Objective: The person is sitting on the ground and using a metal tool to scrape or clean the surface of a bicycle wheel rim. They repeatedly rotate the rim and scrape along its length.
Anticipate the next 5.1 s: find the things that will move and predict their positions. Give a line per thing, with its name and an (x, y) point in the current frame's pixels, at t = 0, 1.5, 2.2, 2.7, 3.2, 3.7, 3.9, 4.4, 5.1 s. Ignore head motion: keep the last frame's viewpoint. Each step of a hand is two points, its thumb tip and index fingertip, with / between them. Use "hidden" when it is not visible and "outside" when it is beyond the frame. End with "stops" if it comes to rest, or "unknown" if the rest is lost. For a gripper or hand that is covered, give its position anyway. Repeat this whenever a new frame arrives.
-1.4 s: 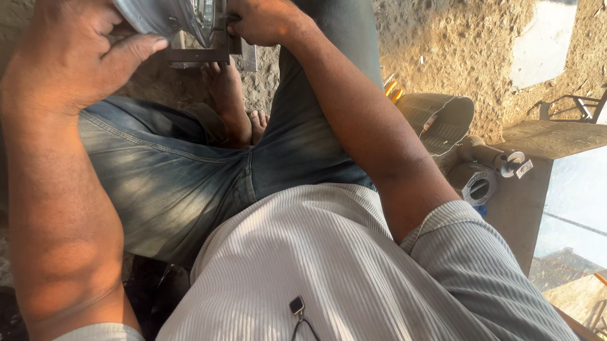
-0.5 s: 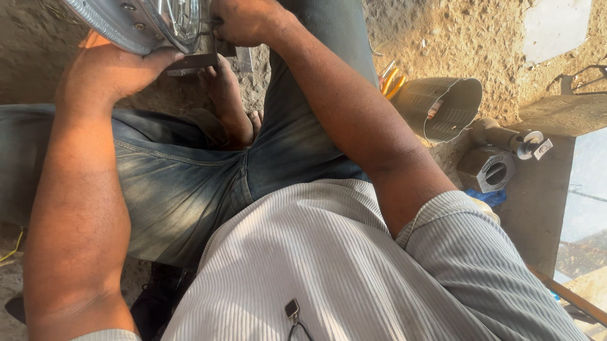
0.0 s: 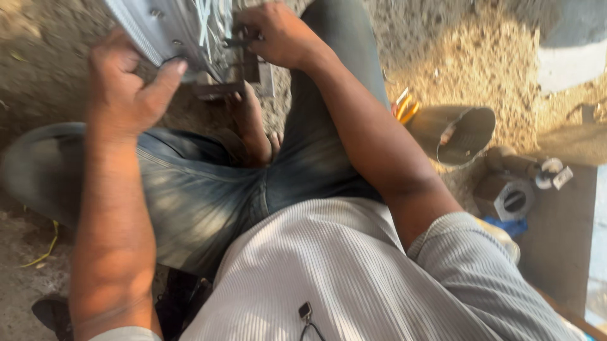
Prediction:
silver spoked wheel rim: (166, 28) outside outside outside outside outside outside outside outside
small metal spoke wrench: (239, 40) outside outside (250, 9) (245, 11) (240, 12) outside (234, 15) outside
left hand: (172, 66)/(170, 57) outside outside outside outside outside outside outside (178, 3)/outside
right hand: (251, 42)/(237, 24) outside outside (255, 16)/(272, 60) outside (243, 10)/(249, 29) outside (229, 9)/(239, 10) outside

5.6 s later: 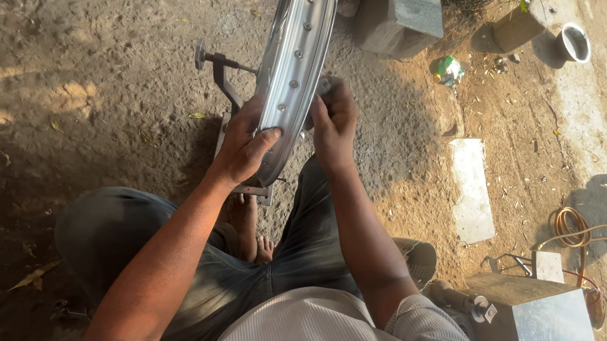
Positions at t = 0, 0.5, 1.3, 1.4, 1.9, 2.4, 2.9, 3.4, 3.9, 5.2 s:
small metal spoke wrench: (322, 87) (331, 124) (330, 105) (329, 102) (311, 128) (317, 111) (326, 89) (330, 105) (306, 135) (318, 122)
left hand: (279, 131)/(288, 115) (285, 121)/(286, 114) (282, 121)/(284, 117) (283, 120)/(284, 115) (282, 119)/(279, 119) (284, 119)/(278, 118) (280, 122)/(274, 120) (283, 121)/(276, 122) (280, 120)/(276, 121) (286, 116)/(283, 119)
right hand: (314, 95)/(314, 88) (338, 124)/(334, 119) (329, 104)/(329, 101) (326, 105)/(327, 102) (313, 132)/(312, 131) (291, 133)/(282, 152) (323, 112)/(332, 81) (326, 114)/(338, 104) (303, 141)/(317, 139) (328, 125)/(324, 127)

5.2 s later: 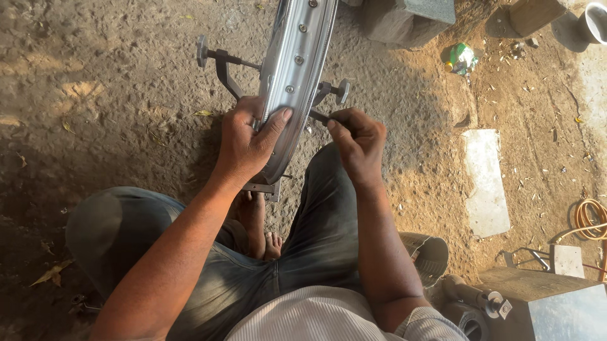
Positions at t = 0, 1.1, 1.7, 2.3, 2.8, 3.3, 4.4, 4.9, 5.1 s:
small metal spoke wrench: (321, 117) (307, 131) (330, 104) (330, 101) (327, 102) hidden (305, 133) (320, 106) (328, 90)
left hand: (286, 112)/(285, 115) (288, 115)/(285, 116) (287, 117)/(280, 108) (282, 110)/(276, 86) (284, 119)/(289, 99) (282, 122)/(289, 105) (285, 117)/(287, 109) (282, 121)/(288, 107) (285, 120)/(285, 104)
right hand: (331, 121)/(327, 123) (304, 135)/(302, 133) (326, 111)/(330, 103) (327, 104)/(327, 101) (318, 110)/(320, 106) (310, 91)/(312, 72) (304, 132)/(300, 136) (316, 86)/(319, 66) (320, 93)/(327, 84)

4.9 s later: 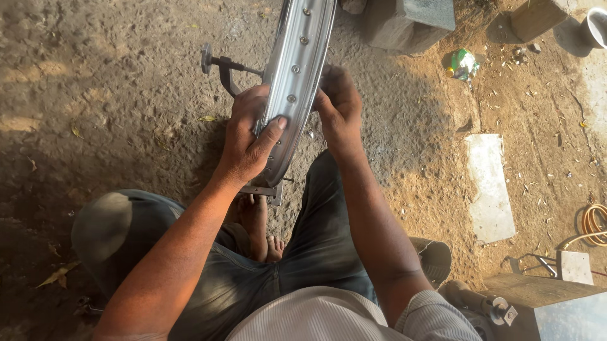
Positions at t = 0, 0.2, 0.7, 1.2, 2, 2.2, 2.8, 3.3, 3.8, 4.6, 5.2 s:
small metal spoke wrench: (319, 108) (326, 92) (314, 132) (312, 129) (310, 124) (312, 128) (311, 132) (329, 113) (326, 89) (319, 137) (337, 91)
left hand: (281, 122)/(287, 109) (284, 121)/(285, 106) (285, 117)/(284, 103) (286, 116)/(279, 103) (286, 124)/(295, 119) (284, 119)/(286, 96) (285, 123)/(289, 105) (285, 121)/(290, 103) (279, 125)/(285, 97) (282, 124)/(290, 101) (288, 123)/(293, 108)
right hand: (314, 88)/(318, 69) (318, 95)/(325, 86) (307, 139)/(331, 151) (319, 127)/(318, 129) (310, 126)/(313, 132) (315, 123)/(317, 130) (312, 137)/(312, 134) (328, 116)/(326, 103) (316, 98)/(324, 82) (357, 115)/(340, 109) (322, 97)/(336, 82)

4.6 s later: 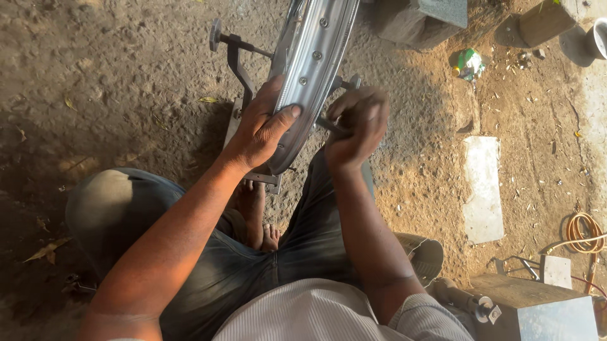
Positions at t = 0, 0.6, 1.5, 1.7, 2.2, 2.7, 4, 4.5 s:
silver spoked wheel rim: (305, 76) (316, 71) (314, 68) (312, 69) (312, 72) (309, 73) (315, 56) (320, 64)
small metal spoke wrench: (332, 126) (356, 78) (353, 97) (346, 92) (336, 102) hidden (330, 131) (312, 143)
left hand: (295, 109)/(304, 85) (303, 109)/(308, 93) (302, 108)/(300, 106) (302, 109)/(297, 107) (300, 108)/(295, 109) (299, 106)/(292, 110) (301, 107)/(295, 110) (292, 140)/(299, 122)
right hand: (375, 105)/(357, 97) (339, 83)/(355, 68) (338, 100)/(351, 88) (348, 98)/(358, 79) (311, 111)/(324, 110) (306, 119)/(298, 133) (314, 128)/(320, 124) (299, 143)/(296, 139)

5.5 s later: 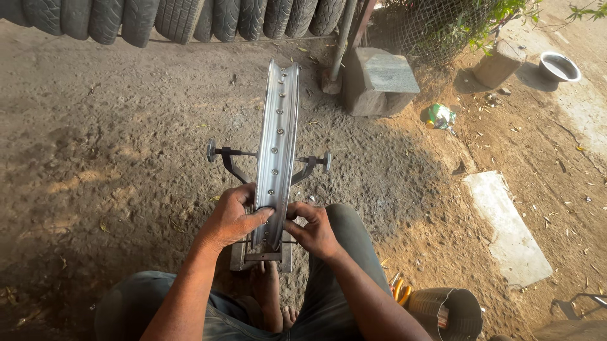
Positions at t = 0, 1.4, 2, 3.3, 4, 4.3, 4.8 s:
small metal spoke wrench: (292, 219) (297, 194) hidden hidden hidden hidden (294, 199)
left hand: (268, 213)/(272, 199) (269, 192)/(270, 188) (266, 192)/(273, 186) (264, 187)/(266, 196) (269, 192)/(274, 195) (265, 191)/(271, 194) (265, 191)/(269, 197)
right hand: (280, 221)/(283, 216) (289, 193)/(293, 191) (294, 130)/(289, 137) (285, 190)/(288, 208) (293, 128)/(281, 137) (286, 149)/(282, 162) (283, 198)/(302, 205)

